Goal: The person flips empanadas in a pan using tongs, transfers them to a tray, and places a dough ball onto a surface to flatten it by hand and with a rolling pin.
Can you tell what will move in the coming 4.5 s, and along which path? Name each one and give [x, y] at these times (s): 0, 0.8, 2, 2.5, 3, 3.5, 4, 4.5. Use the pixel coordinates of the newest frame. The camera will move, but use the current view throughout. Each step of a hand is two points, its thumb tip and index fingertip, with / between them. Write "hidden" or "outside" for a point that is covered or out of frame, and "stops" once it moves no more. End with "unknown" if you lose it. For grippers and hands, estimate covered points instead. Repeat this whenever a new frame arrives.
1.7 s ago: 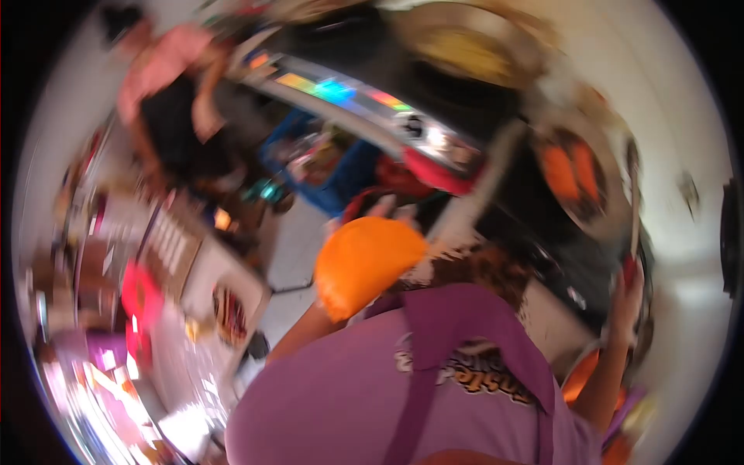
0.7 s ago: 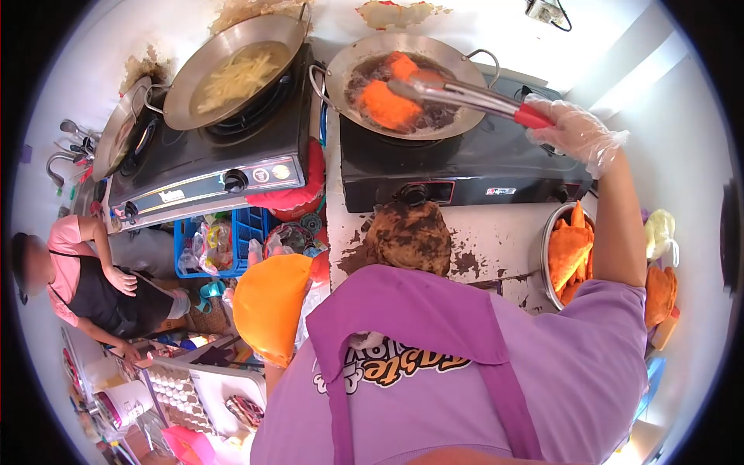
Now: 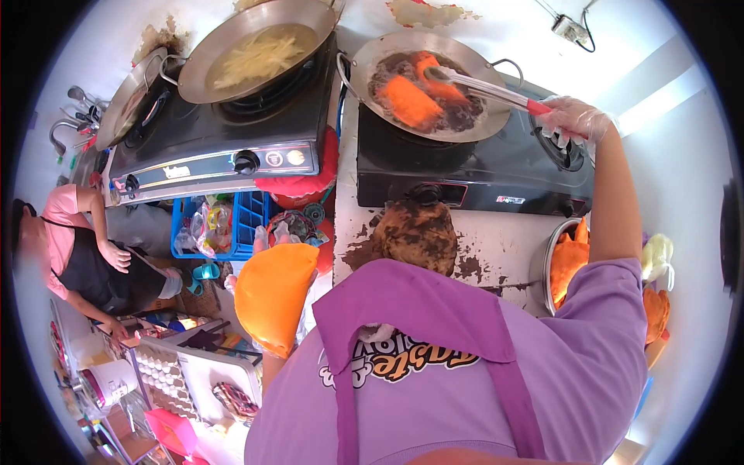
red-handled metal tongs: [494, 92] [480, 78] [486, 99] [485, 90] [493, 79] [493, 96] [481, 92] [476, 86]
fried orange empanada: [439, 79] [435, 73] [437, 74] [429, 68] [451, 64] [438, 82] [436, 84] [433, 77]
left hand: [289, 274]/[284, 243] [308, 270]/[286, 238] [308, 271]/[292, 240] [303, 269]/[290, 240] [309, 277]/[292, 239] [273, 275]/[276, 248] [297, 271]/[281, 243] [230, 279]/[253, 242]
right hand: [540, 121]/[538, 115] [529, 106]/[526, 103] [525, 127]/[523, 109] [522, 122]/[524, 106] [527, 119]/[526, 120] [531, 119]/[541, 128] [523, 115]/[534, 123] [523, 117]/[529, 121]

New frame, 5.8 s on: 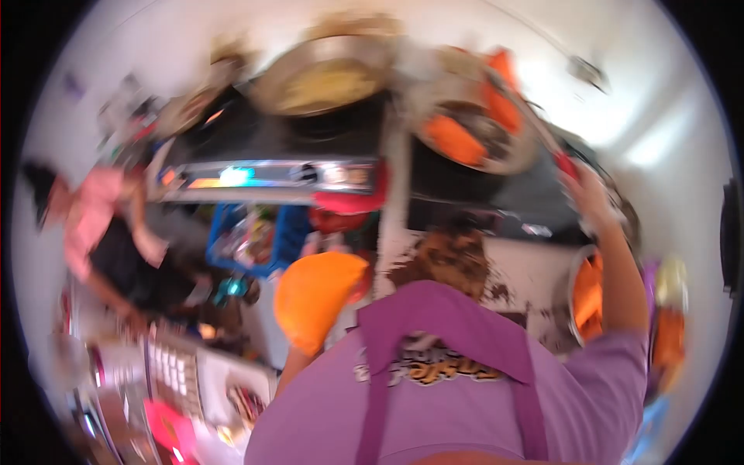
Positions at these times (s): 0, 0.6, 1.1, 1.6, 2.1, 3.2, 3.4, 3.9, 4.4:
red-handled metal tongs: [535, 124] [541, 145] [553, 156] [624, 244] [630, 420] [583, 434] [591, 434] [585, 424] [584, 425]
fried orange empanada: [501, 93] [503, 106] [506, 101] [544, 120] [629, 370] [574, 394] stops
uncooked yellow-orange empanada: [316, 296] [313, 277] [341, 266] [388, 279] [481, 303] [488, 317] [489, 314] [494, 299] [474, 255]
left hand: [351, 275]/[336, 248] [289, 247]/[331, 226] [323, 226]/[373, 217] [398, 258]/[428, 246] [504, 281]/[526, 283] [531, 279]/[555, 302] [534, 280]/[558, 304] [517, 261]/[547, 279] [473, 199]/[517, 208]
right hand: [561, 172]/[563, 168] [548, 192]/[555, 192] [545, 195]/[553, 198] [579, 243]/[571, 253] [596, 456]/[595, 453] outside/[576, 463] outside [563, 456]/[589, 444] [535, 295]/[516, 276]

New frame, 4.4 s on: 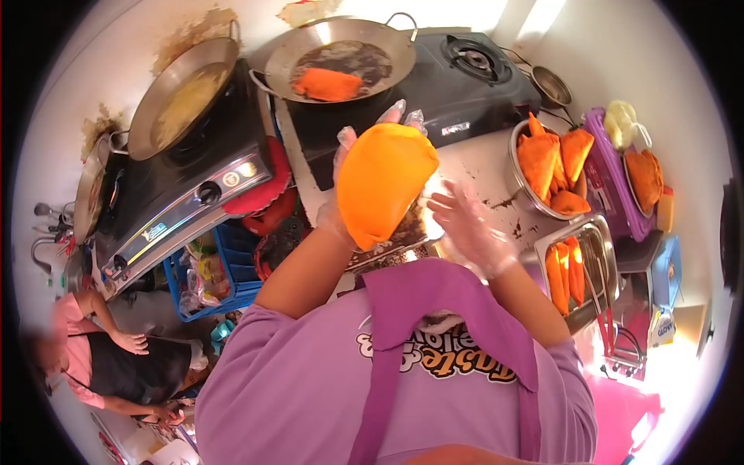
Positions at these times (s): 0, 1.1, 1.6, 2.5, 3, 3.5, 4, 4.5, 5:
uncooked yellow-orange empanada: [384, 181] [373, 17] [350, 30] [351, 51] [331, 57] [331, 57] hidden hidden hidden
left hand: [343, 127]/[403, 113] [270, 312]/[252, 303] [299, 321]/[284, 311] [303, 321]/[287, 311] [310, 326]/[296, 320] [364, 368]/[362, 364] [377, 432]/[372, 428] outside outside
right hand: [471, 190]/[444, 181] outside/[367, 6] [342, 21]/[345, 18] [334, 44]/[339, 34] outside [344, 198]/[264, 217] [322, 453]/[309, 448] outside outside

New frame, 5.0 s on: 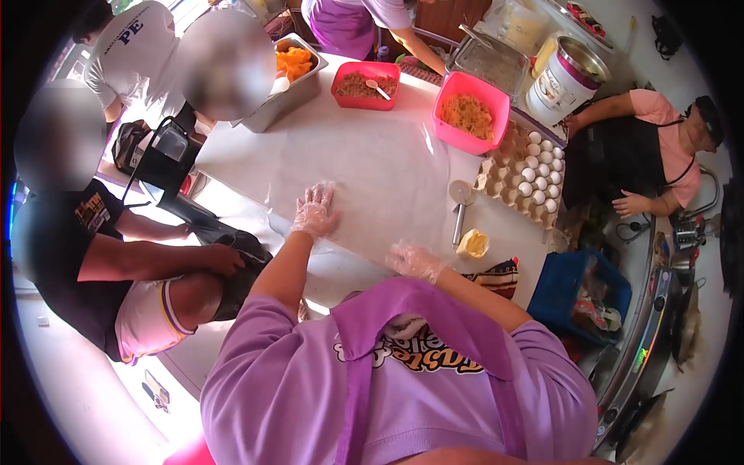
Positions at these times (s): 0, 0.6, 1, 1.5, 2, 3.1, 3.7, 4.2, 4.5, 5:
lump of orange dough: hidden hidden hidden hidden [332, 87] [346, 172] stops
pink tub of shredded filling: [470, 114] [470, 114] [470, 114] [470, 114] [470, 114] [470, 114] [476, 113] [448, 101] stops
left hand: [340, 214]/[330, 188] [317, 159]/[314, 141] [295, 57]/[282, 37] [280, 59]/[279, 57] [318, 86]/[322, 81] [339, 88]/[343, 90] [339, 90]/[335, 86] [316, 168]/[313, 145] unknown
right hand: [394, 262]/[398, 246] [388, 219]/[391, 199] [388, 216]/[392, 197] [390, 218]/[391, 199] [390, 218]/[392, 198] [382, 210]/[388, 202] [437, 111]/[446, 109] [445, 128]/[448, 128] [458, 125]/[458, 122] [375, 194]/[382, 175]

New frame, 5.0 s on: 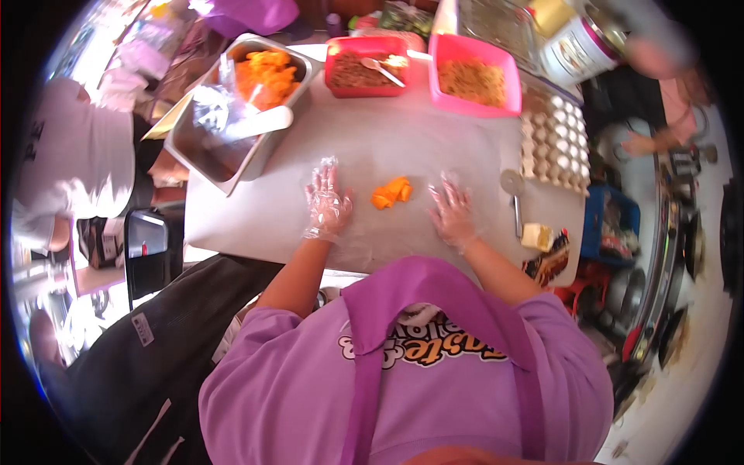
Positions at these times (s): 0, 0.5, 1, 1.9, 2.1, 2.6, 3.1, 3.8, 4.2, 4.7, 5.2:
white rolling pin: [253, 124] [253, 124] [253, 124] [254, 126] [261, 126] [265, 126] [92, 198] [111, 301] [117, 311] [117, 309] [115, 303]
clear plastic sheet: [217, 107] [217, 107] [217, 107] [219, 111] [225, 108] [229, 102] [135, 163] [152, 239] [151, 268] [149, 272] [147, 266]
left hand: [346, 190]/[331, 165] [336, 243]/[326, 221] [357, 309]/[342, 295] [213, 132]/[187, 113] [241, 139]/[218, 105] [244, 135]/[245, 122] [94, 173]/[86, 174] [101, 297]/[92, 305] [108, 305]/[97, 313] [109, 298]/[101, 302] [107, 290]/[101, 293]
right hand: [431, 211]/[432, 188] [432, 208]/[433, 185] [436, 202]/[442, 179] [430, 211]/[436, 186] [431, 212]/[437, 187] [446, 197]/[453, 175] [328, 122]/[313, 110] [235, 170]/[226, 163] [237, 139]/[233, 134] [261, 137]/[255, 133] [235, 159]/[239, 145]

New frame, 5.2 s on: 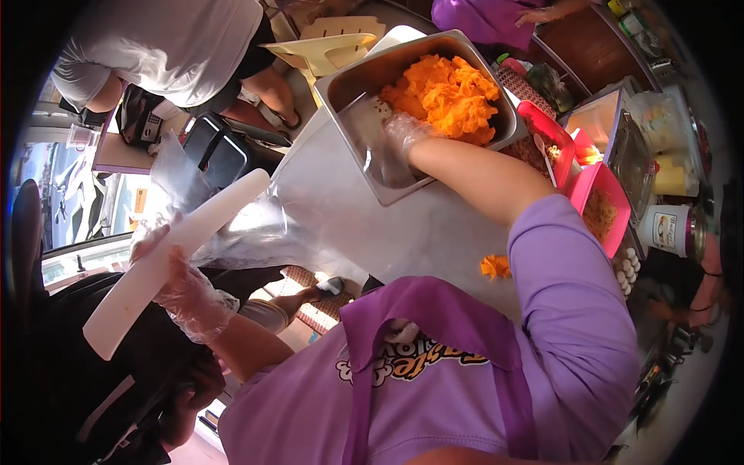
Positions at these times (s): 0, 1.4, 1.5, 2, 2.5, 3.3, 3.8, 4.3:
small piece of orange dough: hidden hidden hidden hidden [434, 124] [516, 255] hidden hidden
white rolling pin: [171, 256] [163, 263] [168, 278] [248, 279] [278, 295] [284, 264] [307, 272] [266, 275]
clear plastic sheet: [238, 227] [263, 247] [273, 263] [345, 272] [357, 293] [368, 268] [392, 274] [357, 268]
left hand: [170, 244]/[152, 234] [164, 264]/[138, 228] [176, 281]/[149, 242] [270, 305]/[256, 270] [304, 320]/[301, 290] [314, 279]/[315, 250] [330, 300]/[336, 254] [300, 310]/[304, 264]
right hand: [389, 152]/[394, 137] [484, 255]/[489, 245] [483, 252]/[492, 241] [393, 151]/[396, 140] [405, 165]/[402, 153] [510, 238]/[510, 240] [494, 252]/[498, 245] [502, 231]/[513, 220]

